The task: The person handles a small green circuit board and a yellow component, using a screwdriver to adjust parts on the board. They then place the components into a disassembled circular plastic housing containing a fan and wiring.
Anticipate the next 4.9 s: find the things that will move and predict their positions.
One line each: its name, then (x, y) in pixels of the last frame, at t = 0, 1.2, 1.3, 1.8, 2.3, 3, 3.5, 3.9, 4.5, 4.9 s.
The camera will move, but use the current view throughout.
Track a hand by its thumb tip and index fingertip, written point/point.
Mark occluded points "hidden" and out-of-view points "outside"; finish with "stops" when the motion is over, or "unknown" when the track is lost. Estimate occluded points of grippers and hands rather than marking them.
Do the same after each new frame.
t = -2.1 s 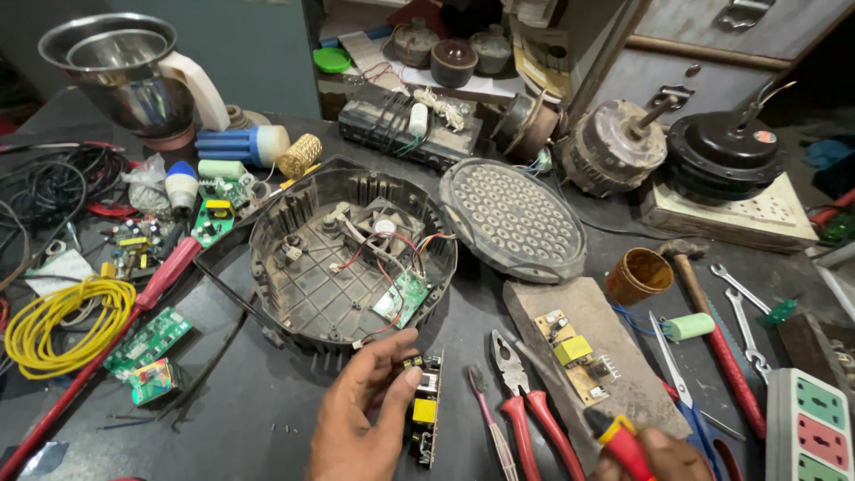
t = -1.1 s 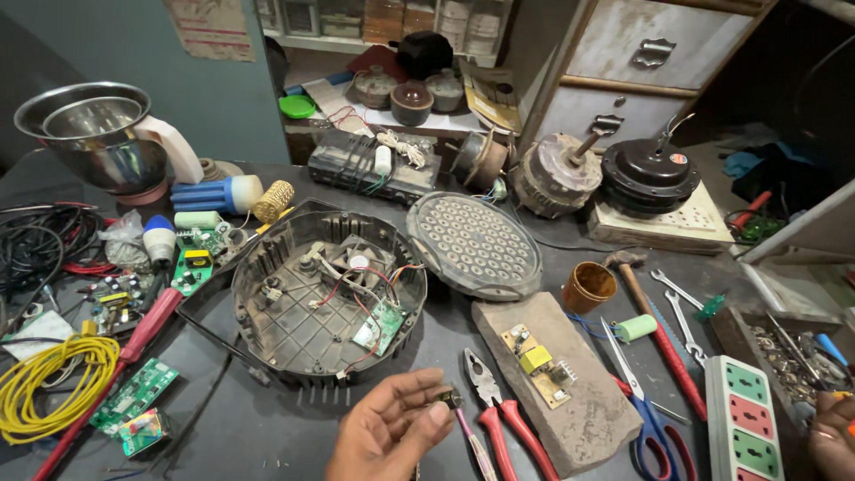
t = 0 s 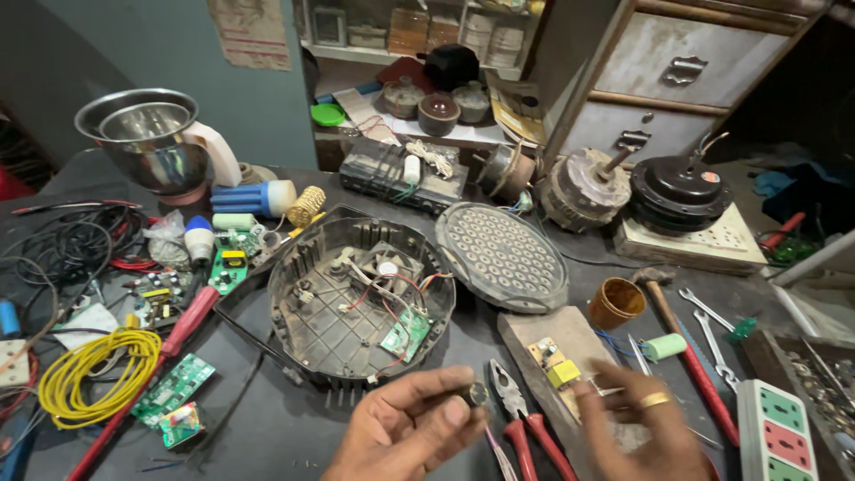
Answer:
small black and yellow capacitor: (476, 394) (490, 404) (487, 402) (495, 406) (492, 413) (498, 411) (499, 414) (496, 414) stops
tan circuit board with green underside and yellow transformer: (562, 377) (562, 377) (562, 377) (551, 371) (493, 384) (489, 387) stops
left hand: (453, 407)/(465, 383) (477, 428)/(477, 389) (474, 426)/(473, 386) (481, 429)/(480, 387) (485, 427)/(484, 395) (484, 427)/(486, 401) (487, 429)/(486, 400) (486, 429)/(485, 401) (484, 434)/(485, 407) (479, 430)/(480, 403)
right hand: (581, 392)/(597, 366) (605, 391)/(614, 350) (600, 397)/(616, 351) (556, 404)/(569, 351) (522, 433)/(525, 378) (514, 436)/(522, 378) (509, 439)/(520, 378) (511, 439)/(520, 375) (508, 440)/(519, 374) (505, 445)/(513, 382)

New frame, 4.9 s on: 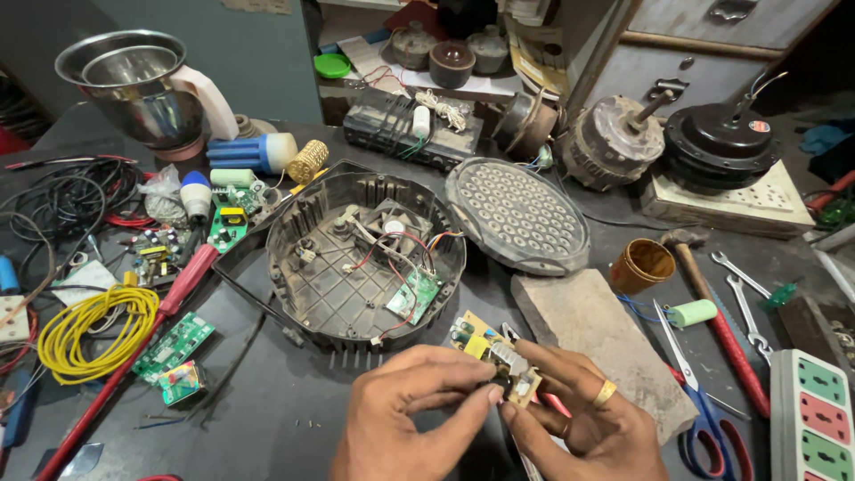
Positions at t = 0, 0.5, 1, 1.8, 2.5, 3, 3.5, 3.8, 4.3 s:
small black and yellow capacitor: (500, 379) (493, 375) (485, 377) (483, 380) (484, 383) (483, 385) (485, 384) (494, 386) (491, 387)
left hand: (487, 396)/(489, 368) (479, 387)/(479, 362) (474, 392)/(471, 322) (472, 398)/(467, 332) (475, 402)/(468, 329) (475, 403)/(466, 322) (477, 403)/(469, 325) (485, 408)/(471, 325) (482, 407)/(477, 333)
right hand: (515, 411)/(524, 347) (509, 405)/(516, 341) (515, 409)/(516, 346) (507, 411)/(515, 347) (505, 407)/(516, 344) (504, 408)/(513, 353) (508, 406)/(519, 349) (524, 402)/(533, 346) (530, 400)/(540, 343)

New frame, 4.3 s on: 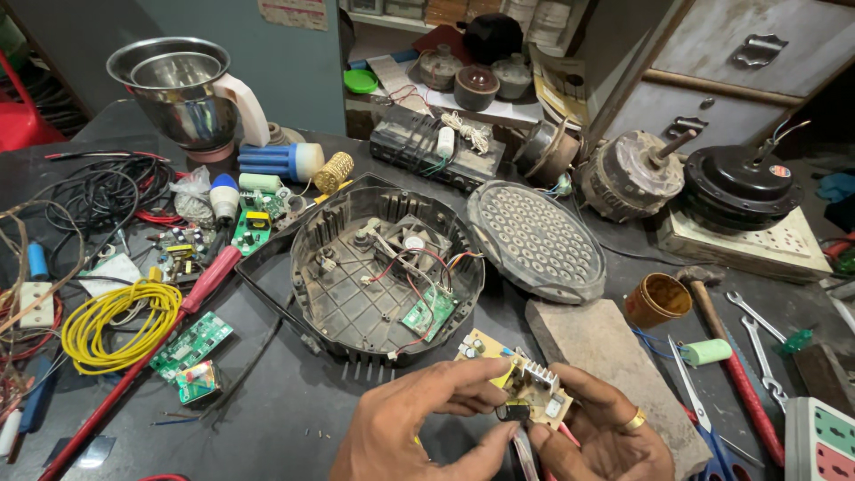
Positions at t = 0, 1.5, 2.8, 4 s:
small black and yellow capacitor: (514, 413) (467, 354) (464, 363) (471, 377)
tan circuit board with green underside and yellow transformer: (516, 377) (497, 417) (521, 416) (522, 432)
left hand: (504, 433)/(503, 358) (467, 374)/(438, 305) (467, 369)/(434, 319) (469, 383)/(466, 364)
right hand: (544, 429)/(557, 372) (481, 447)/(511, 404) (489, 417)/(522, 380) (560, 368)/(567, 402)

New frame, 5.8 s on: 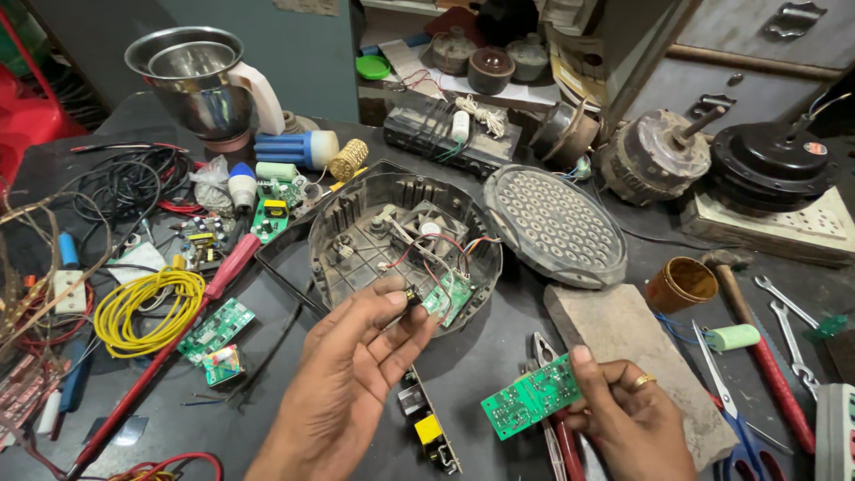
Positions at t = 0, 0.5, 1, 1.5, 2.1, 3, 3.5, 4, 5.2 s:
small black and yellow capacitor: (412, 297) (405, 294) (395, 293) (385, 289) (386, 288) (403, 293) (477, 350) (494, 357) (498, 360)
tan circuit board with green underside and yellow transformer: (533, 395) (530, 397) (531, 393) (531, 393) (531, 393) (524, 391) (528, 389) (508, 389) (527, 394)
green circuit board with heatsink and yellow transformer: (426, 424) (426, 424) (428, 419) (430, 424) (424, 425) (364, 399) stops
left hand: (387, 305)/(401, 290) (384, 303)/(394, 290) (371, 302)/(380, 291) (362, 300)/(372, 286) (364, 299)/(373, 286) (381, 303)/(391, 290) (461, 353)/(464, 335) (474, 359)/(475, 339) (477, 363)/(480, 340)
right hand: (584, 357)/(580, 383) (570, 370)/(587, 382) (460, 453)/(460, 435) (477, 454)/(464, 445) (462, 451)/(455, 442) (506, 449)/(561, 347) (508, 436)/(562, 344) (559, 432)/(544, 328) (563, 390)/(530, 337)

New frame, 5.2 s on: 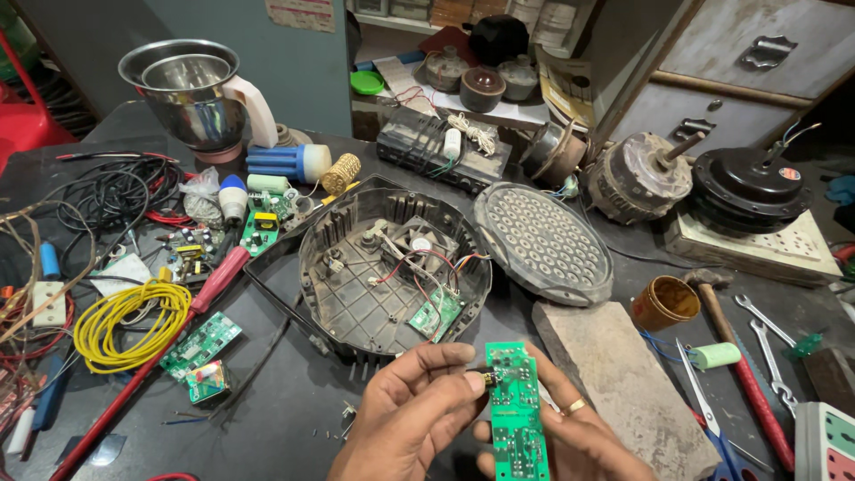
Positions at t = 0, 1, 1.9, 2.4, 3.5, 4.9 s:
small black and yellow capacitor: (486, 378) (479, 376) (482, 379) (483, 380) (484, 381) (421, 402)
tan circuit board with green underside and yellow transformer: (514, 413) (544, 405) (539, 409) (538, 410) (533, 416) (497, 432)
left hand: (466, 381)/(468, 357) (460, 372)/(459, 353) (462, 371)/(463, 354) (463, 370)/(465, 354) (461, 381)/(463, 357) (481, 398)/(461, 415)
right hand: (551, 410)/(518, 355) (580, 403)/(510, 382) (574, 407)/(507, 380) (573, 405)/(509, 381) (569, 413)/(499, 385) (524, 409)/(487, 400)

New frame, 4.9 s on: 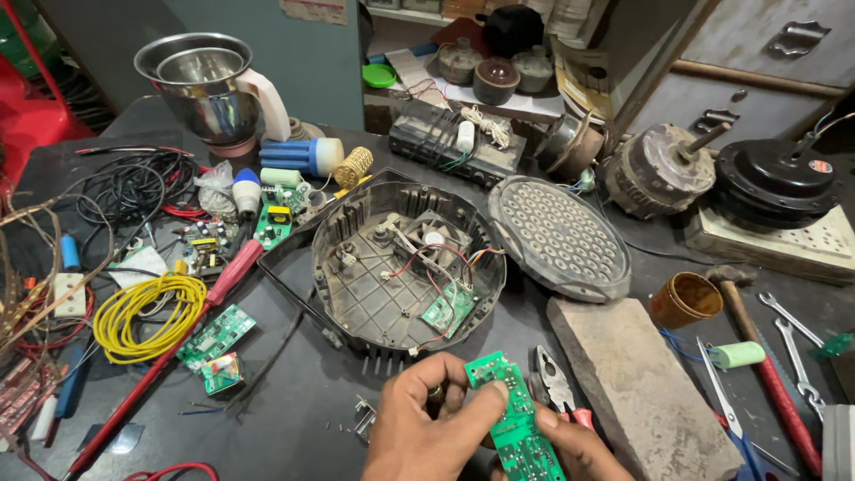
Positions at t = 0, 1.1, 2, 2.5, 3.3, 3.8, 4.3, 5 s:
small black and yellow capacitor: (437, 394) (435, 399) (465, 360) (497, 374) (501, 371) (513, 368) (520, 376) (525, 379)
tan circuit board with green underside and yellow transformer: (513, 425) (510, 426) (559, 388) (563, 388) (555, 388) (556, 387) (557, 402) (548, 416)
left hand: (497, 391)/(477, 408) (496, 400)/(479, 413) (481, 376)/(463, 322) (512, 393)/(505, 352) (505, 390)/(502, 360) (508, 392)/(505, 355) (514, 383)/(503, 355) (518, 383)/(504, 360)
right hand: (540, 402)/(502, 393) (535, 412)/(498, 400) (541, 406)/(575, 365) (551, 407)/(576, 358) (540, 410)/(565, 358) (541, 409)/(570, 360) (537, 414)/(573, 375) (526, 426)/(566, 387)

